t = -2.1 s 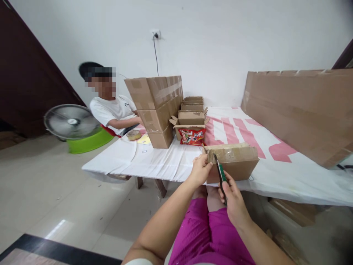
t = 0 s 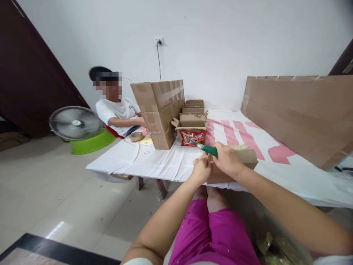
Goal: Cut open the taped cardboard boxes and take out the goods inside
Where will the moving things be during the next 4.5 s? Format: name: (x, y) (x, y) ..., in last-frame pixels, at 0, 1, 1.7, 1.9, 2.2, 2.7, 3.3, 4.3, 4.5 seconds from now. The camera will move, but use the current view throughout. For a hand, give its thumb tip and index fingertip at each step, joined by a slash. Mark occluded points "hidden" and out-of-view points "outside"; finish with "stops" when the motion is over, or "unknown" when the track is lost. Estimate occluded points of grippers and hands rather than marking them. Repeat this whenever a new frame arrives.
green utility knife: (210, 150) (214, 145) (218, 146) (222, 146) (214, 146) (224, 145) (222, 156) (221, 150) (232, 146)
left hand: (209, 163)/(209, 166) (209, 151)/(213, 158) (212, 156)/(216, 160) (212, 156)/(215, 161) (212, 154)/(214, 162) (213, 158)/(216, 163) (218, 161)/(215, 165) (219, 164)/(218, 160) (217, 164)/(219, 153)
right hand: (214, 155)/(215, 150) (214, 153)/(217, 148) (218, 155)/(218, 149) (220, 153)/(221, 151) (217, 154)/(217, 149) (223, 154)/(223, 149) (222, 161)/(224, 156) (227, 154)/(223, 149) (231, 154)/(230, 150)

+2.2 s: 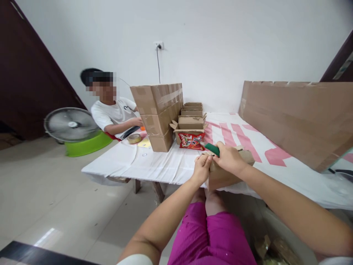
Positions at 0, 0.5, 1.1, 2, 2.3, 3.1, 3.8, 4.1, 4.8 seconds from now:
green utility knife: (212, 149) (223, 147) (220, 158) (220, 152) (231, 149) (229, 152) (224, 155) (224, 155) (250, 161)
left hand: (211, 156)/(213, 164) (212, 160)/(215, 165) (216, 163)/(213, 167) (218, 166)/(216, 162) (215, 166)/(217, 155) (218, 150)/(217, 153) (211, 151)/(208, 154) (210, 149)/(206, 153) (217, 180)/(214, 177)
right hand: (215, 156)/(216, 151) (222, 157)/(222, 151) (221, 164)/(222, 158) (225, 156)/(221, 151) (229, 156)/(228, 152) (227, 160)/(228, 155) (225, 161)/(224, 156) (224, 161)/(224, 155) (236, 164)/(236, 167)

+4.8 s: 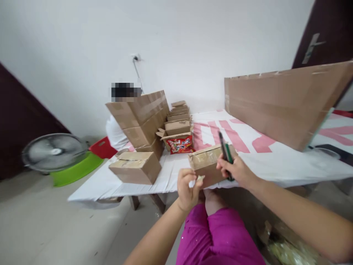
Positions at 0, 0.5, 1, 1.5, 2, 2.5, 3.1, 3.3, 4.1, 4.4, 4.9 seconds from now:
small taped cardboard box: (212, 166) (212, 164) (212, 164) (213, 165) (215, 173) (221, 183) (220, 179) (220, 176) (221, 172) (219, 167) (214, 161)
green utility knife: (227, 155) (277, 172) (283, 170) (253, 166) (256, 170) (258, 174) stops
purple tissue pack: hidden hidden hidden (208, 179) (208, 179) (208, 179) (208, 179) (208, 179) (214, 165) (214, 162) (210, 149)
left hand: (198, 180)/(196, 178) (232, 218)/(235, 219) (225, 217)/(228, 218) (196, 170)/(198, 167) (200, 187)/(207, 191) (201, 202)/(208, 207) (199, 189)/(205, 186) (206, 186)/(205, 184) (208, 174)/(206, 159) (210, 176)/(206, 169) (203, 169)/(197, 165)
right hand: (215, 161)/(218, 164) (266, 179)/(269, 180) (276, 176)/(284, 177) (254, 172)/(256, 167) (232, 161)/(230, 161) (218, 177)/(211, 174) (225, 176)/(222, 177) (224, 181)/(221, 180) (230, 170)/(224, 167) (228, 164)/(221, 164) (223, 142)/(223, 143)

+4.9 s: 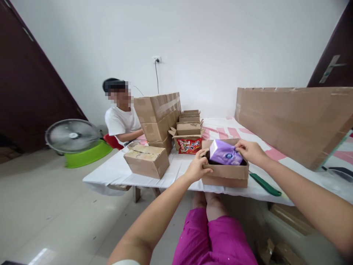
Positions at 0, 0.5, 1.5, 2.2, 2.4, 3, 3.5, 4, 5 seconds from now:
small taped cardboard box: (225, 166) (194, 156) (195, 157) (187, 152) (187, 152) (188, 150) (190, 141) (191, 136) (191, 136)
purple tissue pack: (225, 153) (239, 175) (249, 154) (237, 171) (237, 171) (236, 168) (235, 164) (234, 163) (220, 158)
left hand: (213, 172)/(207, 168) (181, 159)/(181, 151) (238, 162)/(232, 149) (200, 169)/(207, 164) (197, 173)/(201, 169) (190, 162)/(184, 160) (193, 152)/(187, 150) (195, 146)/(189, 144) (215, 166)/(217, 153)
right hand: (236, 149)/(235, 150) (245, 170)/(245, 172) unknown

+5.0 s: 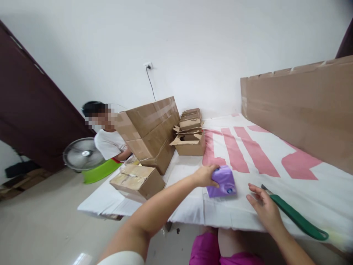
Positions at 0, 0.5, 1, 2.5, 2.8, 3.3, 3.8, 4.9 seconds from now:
purple tissue pack: (221, 182) (183, 156) (182, 157) (177, 157) stops
left hand: (218, 187)/(219, 166) (193, 165)/(194, 156) (191, 163)/(192, 156) (202, 207)/(199, 191) (202, 210)/(198, 193) (200, 213)/(195, 195) (199, 215)/(194, 197) unknown
right hand: (248, 195)/(249, 188) (248, 195)/(247, 193) (246, 196)/(246, 196) (236, 226)/(227, 206) (237, 225)/(227, 206) (237, 225)/(228, 207) (238, 228)/(228, 210) (231, 234)/(228, 218)

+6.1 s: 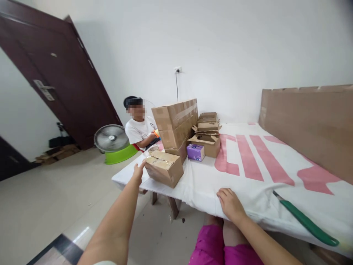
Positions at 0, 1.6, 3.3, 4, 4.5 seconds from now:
green utility knife: (304, 220) (304, 220) (304, 220) (304, 220) (293, 208)
small cardboard box with shiny tape: (164, 168) (232, 182) (239, 185) (239, 185) (236, 183)
left hand: (146, 159)/(143, 161) (207, 180)/(208, 179) (165, 161)/(163, 160) (178, 170)/(177, 167) (221, 192)/(218, 179)
right hand: (221, 196)/(216, 195) outside outside outside (294, 220)/(295, 211)

